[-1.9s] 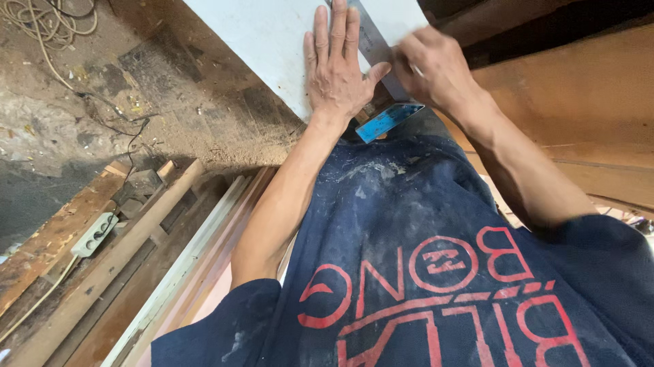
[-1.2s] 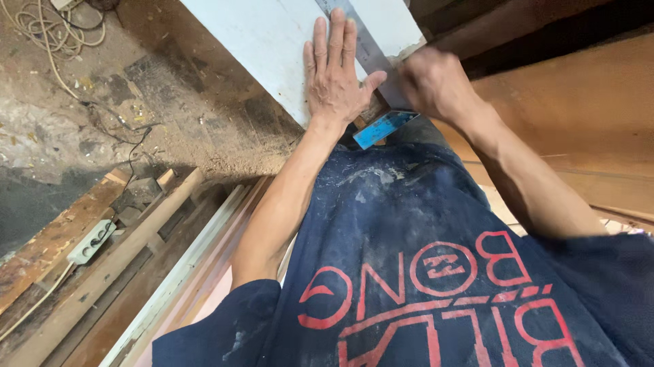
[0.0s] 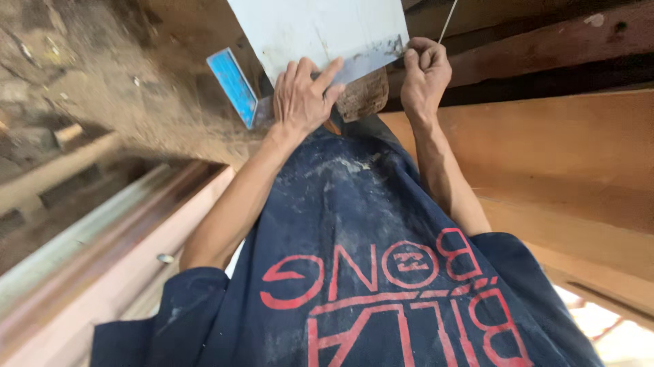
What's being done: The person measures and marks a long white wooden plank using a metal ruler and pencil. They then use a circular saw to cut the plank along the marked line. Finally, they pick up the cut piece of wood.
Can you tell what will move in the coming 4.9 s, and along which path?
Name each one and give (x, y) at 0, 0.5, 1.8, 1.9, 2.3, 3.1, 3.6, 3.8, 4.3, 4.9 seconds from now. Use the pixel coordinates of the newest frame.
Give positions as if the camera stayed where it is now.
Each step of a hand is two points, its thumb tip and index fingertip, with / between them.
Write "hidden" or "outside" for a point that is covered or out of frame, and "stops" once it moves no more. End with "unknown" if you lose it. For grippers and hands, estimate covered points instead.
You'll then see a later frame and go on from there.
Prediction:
metal try square with blue handle: (291, 92) (305, 94) (336, 82) (338, 82) (336, 80) (352, 87) (189, 69) (160, 32) outside outside
thin pale pencil: (449, 20) (441, 16) (447, 17) (447, 17) (441, 13) (419, 6) (193, 46) (139, 31) outside hidden
left hand: (340, 89)/(341, 62) (347, 89)/(348, 57) (345, 66)/(330, 80) (346, 65)/(331, 79) (344, 64)/(329, 83) (345, 74)/(333, 86) (107, 66)/(110, 64) (50, 72)/(66, 81) outside outside
right hand: (411, 51)/(414, 51) (412, 49)/(414, 57) (414, 45)/(418, 55) (414, 45)/(416, 52) (414, 44)/(422, 53) (407, 48)/(406, 44) (209, 98)/(232, 84) (148, 77)/(167, 65) outside outside

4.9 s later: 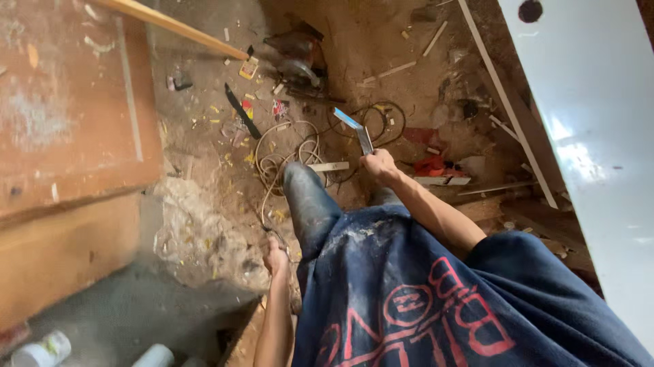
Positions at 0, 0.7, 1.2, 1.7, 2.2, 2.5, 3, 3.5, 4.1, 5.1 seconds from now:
metal try square with blue handle: (360, 131) (365, 63) stops
red and grey circular saw with edge guide: (296, 59) (296, 59) (309, 68) (306, 71) (307, 103) (327, 125) (398, 161) (431, 239) (490, 348) outside
left hand: (270, 232)/(282, 246) (269, 68)/(270, 69) (259, 101)/(260, 104) (245, 125)/(245, 127) (269, 67)/(267, 62) (312, 100)/(315, 89) (359, 105)/(360, 111) (300, 163)/(294, 167) (494, 302)/(483, 290) outside
right hand: (363, 160)/(366, 164) (334, 55)/(341, 59) (303, 45)/(305, 63) (304, 61)/(309, 69) (293, 106)/(308, 93) (317, 125)/(323, 94) (391, 193)/(384, 154) (414, 274)/(426, 230) outside outside

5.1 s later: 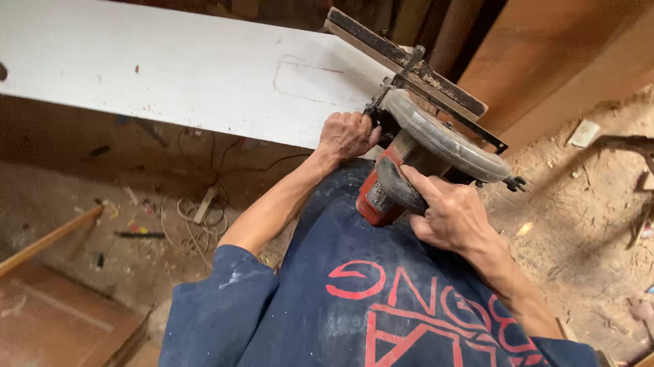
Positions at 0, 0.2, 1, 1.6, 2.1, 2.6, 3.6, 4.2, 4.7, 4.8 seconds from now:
red and grey circular saw with edge guide: (424, 148) (427, 131) (445, 94) (444, 99) (439, 107) (436, 106) (433, 110) stops
left hand: (378, 127)/(359, 129) (377, 113)/(362, 126) (389, 112)/(374, 128) (390, 114)/(370, 126) (384, 120)/(368, 132) (377, 122)/(366, 128) (374, 125)/(365, 131) (372, 121)/(358, 127) (367, 122)/(365, 135) (365, 115)/(375, 134)
right hand: (417, 213)/(405, 165) (426, 196)/(412, 147) (476, 143)/(449, 98) (472, 147)/(444, 103) (464, 145)/(438, 104) (457, 147)/(430, 106) (456, 152)/(428, 112) stops

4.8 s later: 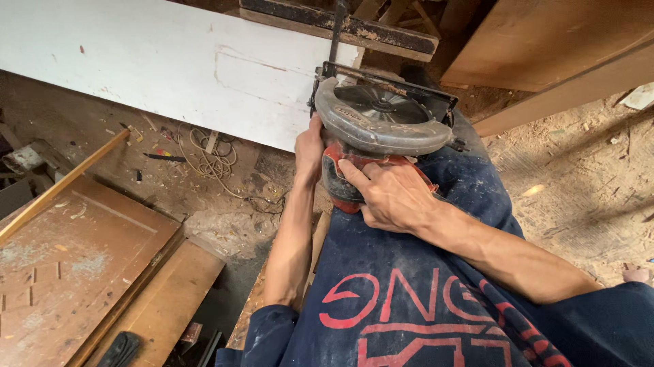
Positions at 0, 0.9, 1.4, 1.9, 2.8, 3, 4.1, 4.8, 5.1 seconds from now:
red and grey circular saw with edge guide: (376, 129) (386, 130) (387, 123) (386, 127) (382, 122) (380, 122) (367, 120) (349, 115) (341, 110)
left hand: (316, 116)/(328, 135) (325, 117)/(279, 125) (328, 111)/(282, 114) (327, 112)/(282, 115) (323, 110)/(284, 114) (322, 110)/(283, 113) (308, 108)/(284, 115) (294, 102)/(263, 110) (291, 99)/(251, 101)
right hand: (370, 201)/(345, 161) (373, 196)/(364, 173) (377, 184)/(374, 165) (380, 184)/(374, 166) (376, 182)/(368, 165) (374, 181)/(365, 164) (356, 177)/(349, 162) (337, 172)/(330, 156) (330, 173)/(320, 154)

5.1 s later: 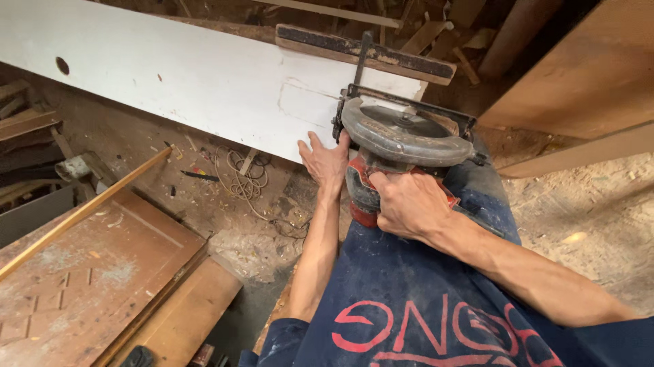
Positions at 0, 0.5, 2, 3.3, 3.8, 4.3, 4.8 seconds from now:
red and grey circular saw with edge guide: (399, 145) (383, 139) (335, 125) (311, 116) (314, 123) (310, 123) (299, 124)
left hand: (347, 131)/(307, 130) (336, 130)/(305, 131) (296, 118)/(274, 122) (278, 109)/(270, 119) (284, 106)/(288, 118) (279, 111)/(285, 125) (272, 142)/(276, 147)
right hand: (390, 204)/(381, 185) (373, 203)/(363, 178) (326, 180)/(312, 153) (300, 171)/(292, 155) (296, 172)/(285, 151) (291, 172)/(281, 149) (296, 171)/(287, 147)

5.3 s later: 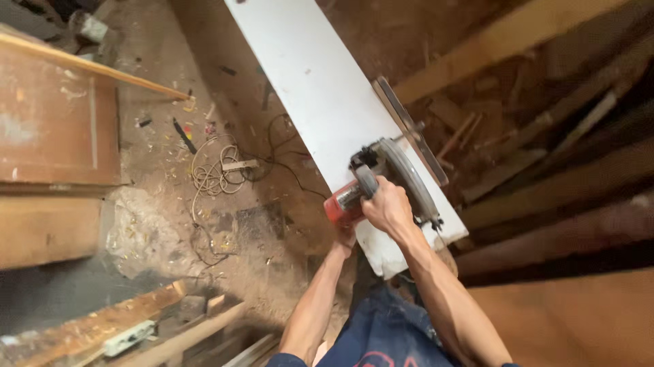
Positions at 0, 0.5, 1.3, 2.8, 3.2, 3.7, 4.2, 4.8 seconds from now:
red and grey circular saw with edge guide: (388, 183) (390, 190) (400, 186) (405, 171) (402, 176) (404, 174) (399, 181) (398, 174)
left hand: (351, 213)/(350, 201) (353, 221)/(352, 202) (369, 230)/(363, 215) (342, 161)/(331, 146) (378, 149)/(361, 132) stops
right hand: (364, 196)/(370, 177) (369, 204)/(377, 190) (374, 211)/(378, 189) (385, 188)/(385, 166) (385, 193)/(396, 172) (404, 266)/(423, 267) (344, 230)/(363, 229) (363, 167)/(381, 153)

